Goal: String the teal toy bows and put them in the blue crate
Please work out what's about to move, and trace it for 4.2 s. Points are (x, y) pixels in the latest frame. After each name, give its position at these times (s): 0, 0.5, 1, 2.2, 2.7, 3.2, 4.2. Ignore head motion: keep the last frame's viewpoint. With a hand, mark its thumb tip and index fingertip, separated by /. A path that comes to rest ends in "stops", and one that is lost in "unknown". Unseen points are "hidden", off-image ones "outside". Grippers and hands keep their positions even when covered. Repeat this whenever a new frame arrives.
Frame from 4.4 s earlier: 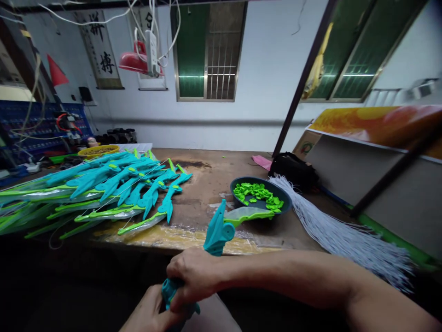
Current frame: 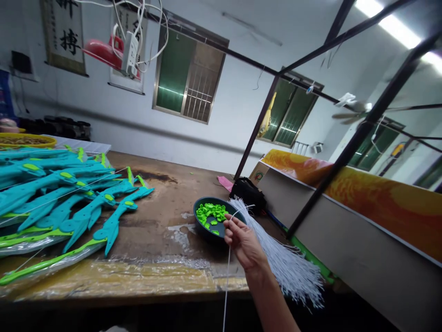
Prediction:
white bow string: (228, 272) (219, 266) (198, 296) hidden outside outside hidden
right hand: (228, 221)/(225, 217) (231, 270)/(223, 266) (212, 300)/(208, 315) unknown

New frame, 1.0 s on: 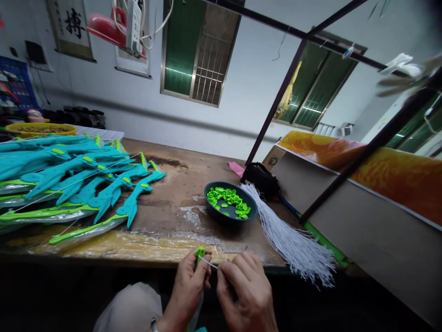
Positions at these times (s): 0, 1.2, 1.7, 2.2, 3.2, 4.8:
teal toy bow with green limbs: (199, 323) outside outside outside outside outside
white bow string: (211, 264) hidden outside outside hidden outside
left hand: (213, 252)/(212, 257) (136, 261)/(142, 258) outside outside unknown

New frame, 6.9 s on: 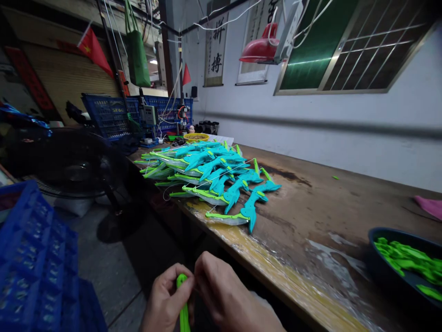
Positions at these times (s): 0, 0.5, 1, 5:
teal toy bow with green limbs: (184, 318) (184, 323) (186, 322) (247, 195)
right hand: (204, 280)/(201, 287) (200, 277)/(197, 288) (199, 278)/(197, 294) (377, 249)/(370, 249)

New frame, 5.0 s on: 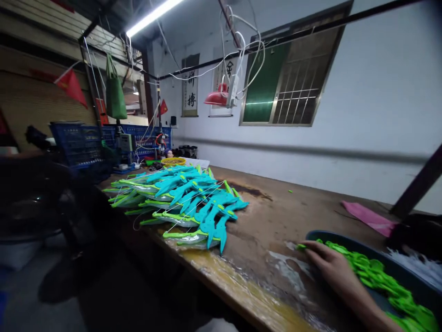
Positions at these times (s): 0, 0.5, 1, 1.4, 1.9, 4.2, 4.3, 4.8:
teal toy bow with green limbs: hidden (202, 231) (200, 250) (196, 240) (223, 256) (186, 230) (199, 237) (209, 257)
small green plastic cap: (302, 246) (292, 312) (241, 291) (226, 277) (225, 261) hidden hidden hidden
small green plastic cap: hidden hidden hidden hidden hidden (307, 242) (279, 243) (210, 263)
right hand: (300, 248)/(299, 249) (301, 307)/(285, 300) (244, 295)/(244, 285) (227, 275)/(221, 264) (230, 263)/(226, 262) (313, 247)/(307, 244) (288, 247)/(283, 242) (221, 264)/(220, 264)

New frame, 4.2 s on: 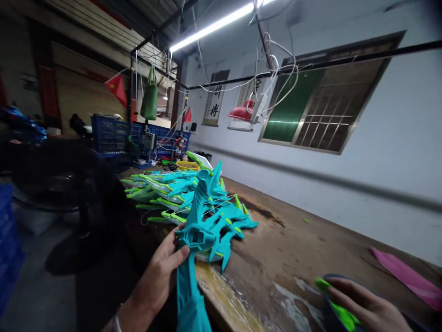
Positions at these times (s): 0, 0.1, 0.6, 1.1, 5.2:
teal toy bow with green limbs: (196, 237) (208, 248) (214, 272) (208, 272) outside
small green plastic cap: (323, 284) (291, 276) (218, 277) (219, 281) hidden
left hand: (194, 245)/(191, 226) (202, 254)/(197, 233) (219, 283)/(213, 255) (218, 285)/(214, 264) outside
right hand: (330, 292)/(323, 286) (302, 284)/(296, 276) (228, 282)/(228, 281) (228, 280)/(223, 282) unknown

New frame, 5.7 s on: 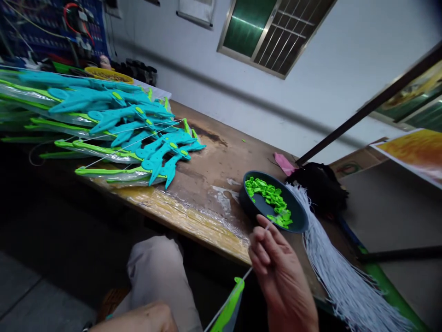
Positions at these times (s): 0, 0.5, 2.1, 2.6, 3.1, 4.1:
teal toy bow with green limbs: (227, 312) (208, 312) hidden hidden outside hidden
white bow string: (243, 279) hidden (228, 260) (86, 296) outside hidden
left hand: outside (227, 261)/(228, 272) (219, 253)/(217, 258) outside outside unknown
right hand: (261, 230)/(258, 220) (275, 278)/(270, 266) unknown

